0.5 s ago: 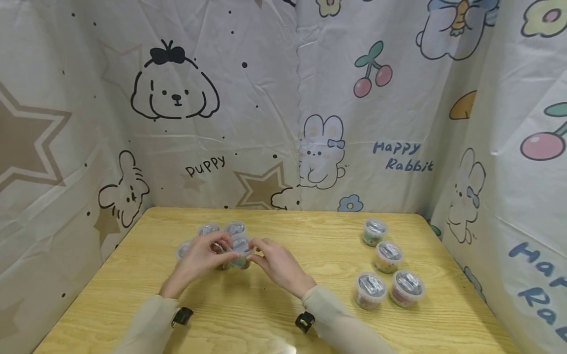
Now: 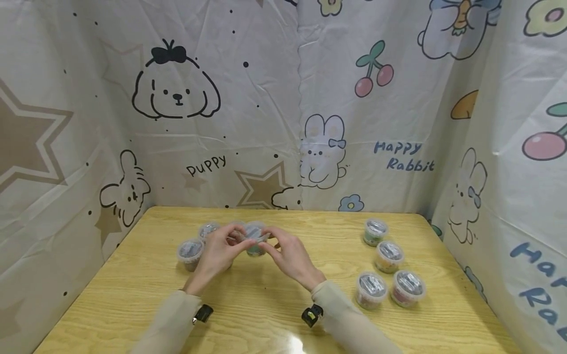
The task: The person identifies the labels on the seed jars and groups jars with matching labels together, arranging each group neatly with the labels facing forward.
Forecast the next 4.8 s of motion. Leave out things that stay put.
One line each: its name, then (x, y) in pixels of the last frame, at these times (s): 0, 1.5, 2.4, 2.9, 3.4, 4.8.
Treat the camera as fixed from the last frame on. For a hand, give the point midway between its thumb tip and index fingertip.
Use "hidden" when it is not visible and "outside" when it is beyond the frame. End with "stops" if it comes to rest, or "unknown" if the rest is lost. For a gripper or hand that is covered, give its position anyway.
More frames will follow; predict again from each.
clear seed jar with teal label: (255, 239) (273, 239) (274, 240) stops
left hand: (252, 237) (270, 230) stops
right hand: (260, 237) (277, 228) (278, 228) (281, 229) stops

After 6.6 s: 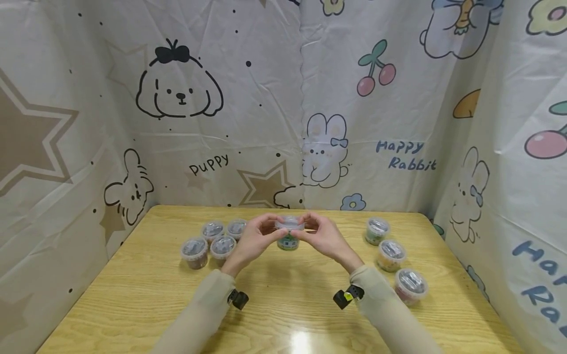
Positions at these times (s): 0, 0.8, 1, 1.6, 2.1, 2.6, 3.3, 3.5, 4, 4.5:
clear seed jar with teal label: (288, 233) (309, 229) (314, 226) (331, 221) (341, 221) (347, 229) stops
left hand: (286, 225) (306, 222) (310, 220) (325, 217) (332, 218) (338, 227) (340, 231) (338, 232) (332, 230) (315, 221)
right hand: (293, 228) (315, 226) (320, 226) (336, 224) (347, 224) (353, 231) (355, 231) (354, 231) (352, 229) (338, 223)

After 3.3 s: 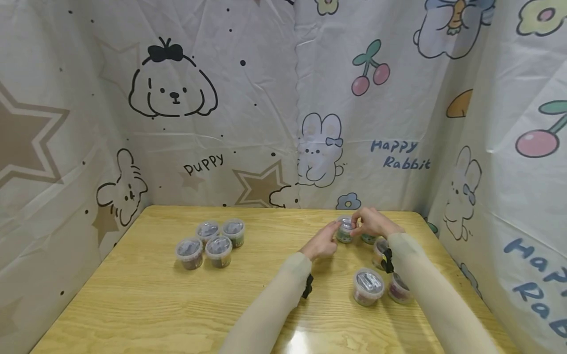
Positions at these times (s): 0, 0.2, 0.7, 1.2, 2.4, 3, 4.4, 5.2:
left hand: (335, 231) (334, 231) (328, 229) (310, 220) (272, 220) (235, 230) (223, 250) (231, 248)
right hand: (350, 230) (350, 230) (347, 228) (334, 223) (289, 237) (267, 240) (231, 245) (235, 247)

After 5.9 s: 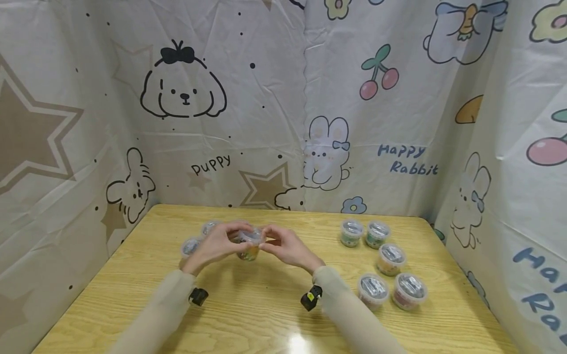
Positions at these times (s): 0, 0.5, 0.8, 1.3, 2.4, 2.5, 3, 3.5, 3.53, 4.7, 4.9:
clear seed jar with orange label: (249, 244) (260, 238) (263, 239) (270, 235) (279, 232) (280, 232) (279, 235) (283, 230) stops
left hand: (255, 236) (265, 230) (266, 230) (272, 225) (279, 224) stops
right hand: (261, 242) (269, 236) (273, 234) (280, 230) (285, 224) (285, 223) (288, 226) stops

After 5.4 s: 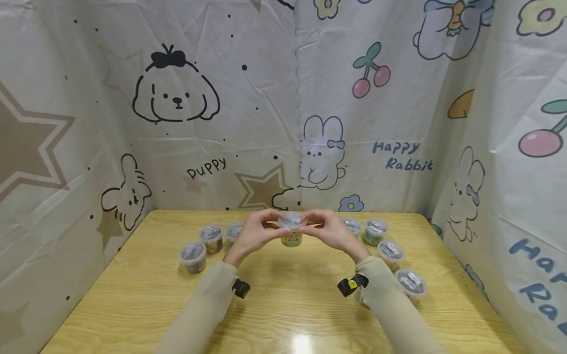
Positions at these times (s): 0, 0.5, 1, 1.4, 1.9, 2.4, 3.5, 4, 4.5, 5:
clear seed jar with orange label: (291, 229) (307, 229) (324, 231) (339, 237) (350, 248) (357, 254) stops
left hand: (288, 224) (303, 226) (320, 227) (333, 235) (345, 246) (352, 251) (344, 241) (317, 231) (293, 227) (266, 233)
right hand: (298, 225) (316, 228) (333, 231) (346, 239) (358, 249) (365, 255) (346, 240) (323, 238) (302, 235) (278, 240)

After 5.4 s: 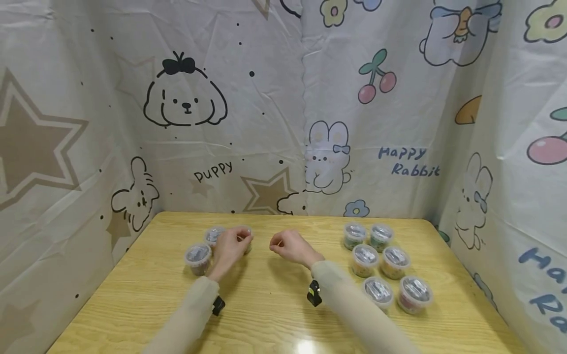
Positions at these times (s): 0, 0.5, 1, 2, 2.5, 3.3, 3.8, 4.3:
clear seed jar with teal label: (244, 242) (244, 242) (244, 240) (255, 238) (266, 239) (274, 237) (278, 240) (282, 237)
left hand: (253, 234) (243, 237) (243, 240) (256, 245) (262, 242) (270, 235) (275, 234) (280, 231)
right hand: (271, 246) (254, 235) (252, 236) (261, 241) (271, 235) (280, 229) (284, 231) (289, 231)

